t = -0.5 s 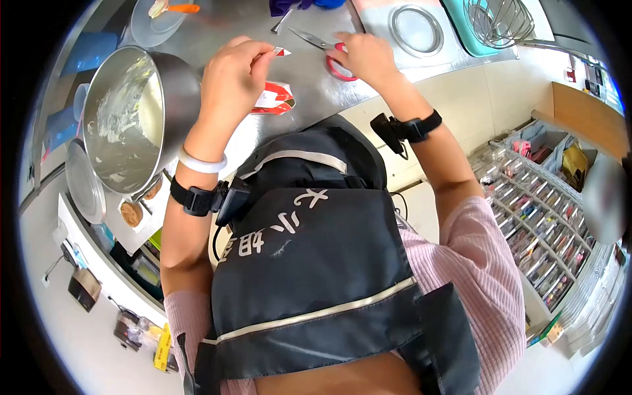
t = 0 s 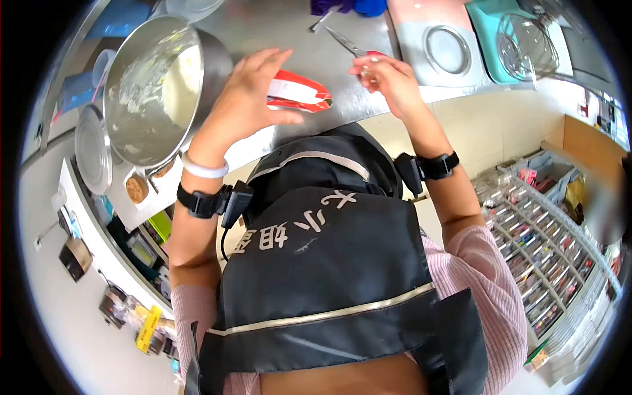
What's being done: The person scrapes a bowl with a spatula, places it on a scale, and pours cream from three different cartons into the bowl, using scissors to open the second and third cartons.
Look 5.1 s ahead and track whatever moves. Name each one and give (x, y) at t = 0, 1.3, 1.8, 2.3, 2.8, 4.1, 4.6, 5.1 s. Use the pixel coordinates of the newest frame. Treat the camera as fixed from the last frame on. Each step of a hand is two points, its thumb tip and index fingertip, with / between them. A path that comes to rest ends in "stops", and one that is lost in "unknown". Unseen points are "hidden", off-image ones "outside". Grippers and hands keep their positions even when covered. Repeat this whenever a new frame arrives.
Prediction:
red and white Millac cream carton: (294, 95) (165, 208) (159, 214) (161, 222) (152, 219) (160, 222) (154, 218) (159, 223)
left hand: (286, 92)/(289, 49) (123, 229)/(108, 216) (113, 214)/(116, 199) (120, 219)/(117, 205) (119, 229)/(107, 219) (115, 218)/(122, 209) (119, 239)/(107, 224) (115, 225)/(106, 217)
right hand: (369, 59)/(355, 58) (188, 228)/(179, 185) (153, 218)/(167, 221) (158, 228)/(175, 229) (283, 99)/(301, 105) (145, 214)/(151, 213) (156, 225)/(154, 198) (151, 224)/(157, 217)

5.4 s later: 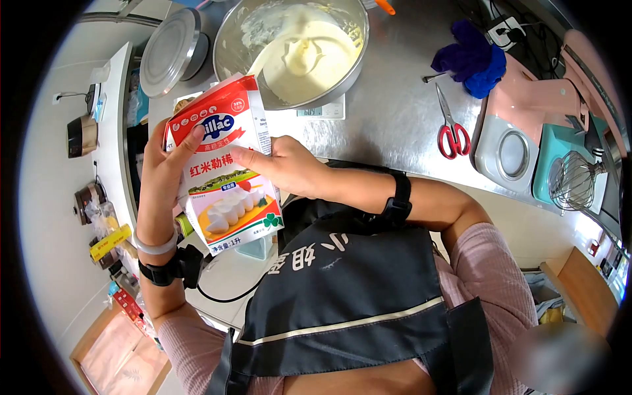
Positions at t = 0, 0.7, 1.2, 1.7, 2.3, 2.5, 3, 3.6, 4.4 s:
red and white Millac cream carton: (224, 163) (214, 155) (210, 152) (221, 134) (225, 135) (221, 130) (410, 130) (429, 101) (419, 99)
red-handled scissors: (450, 123) (450, 123) (443, 122) (427, 107) (427, 107) (428, 107) (416, 46) (414, 29) (414, 29)
steel mixing bowl: (291, 49) (291, 49) (291, 49) (291, 49) (291, 49) (291, 49) (291, 49) (291, 49) (284, 73)
small metal tool: (432, 76) (432, 76) (432, 76) (428, 68) (427, 70) (443, 94) hidden hidden hidden
left hand: (200, 125)/(190, 116) (185, 177)/(147, 150) (182, 174)/(152, 153) (198, 135)/(174, 119) (205, 127)/(185, 116) (201, 168)/(162, 143) (391, 147)/(381, 105) (378, 136)/(374, 90) (219, 107)/(213, 81)
right hand: (236, 153)/(234, 157) (292, 149)/(299, 112) (442, 126)/(453, 119) (434, 80)/(439, 68) (428, 74)/(432, 73) (434, 99)/(441, 93) (423, 46)/(427, 42) (447, 90)/(451, 79) (387, 173)/(381, 167)

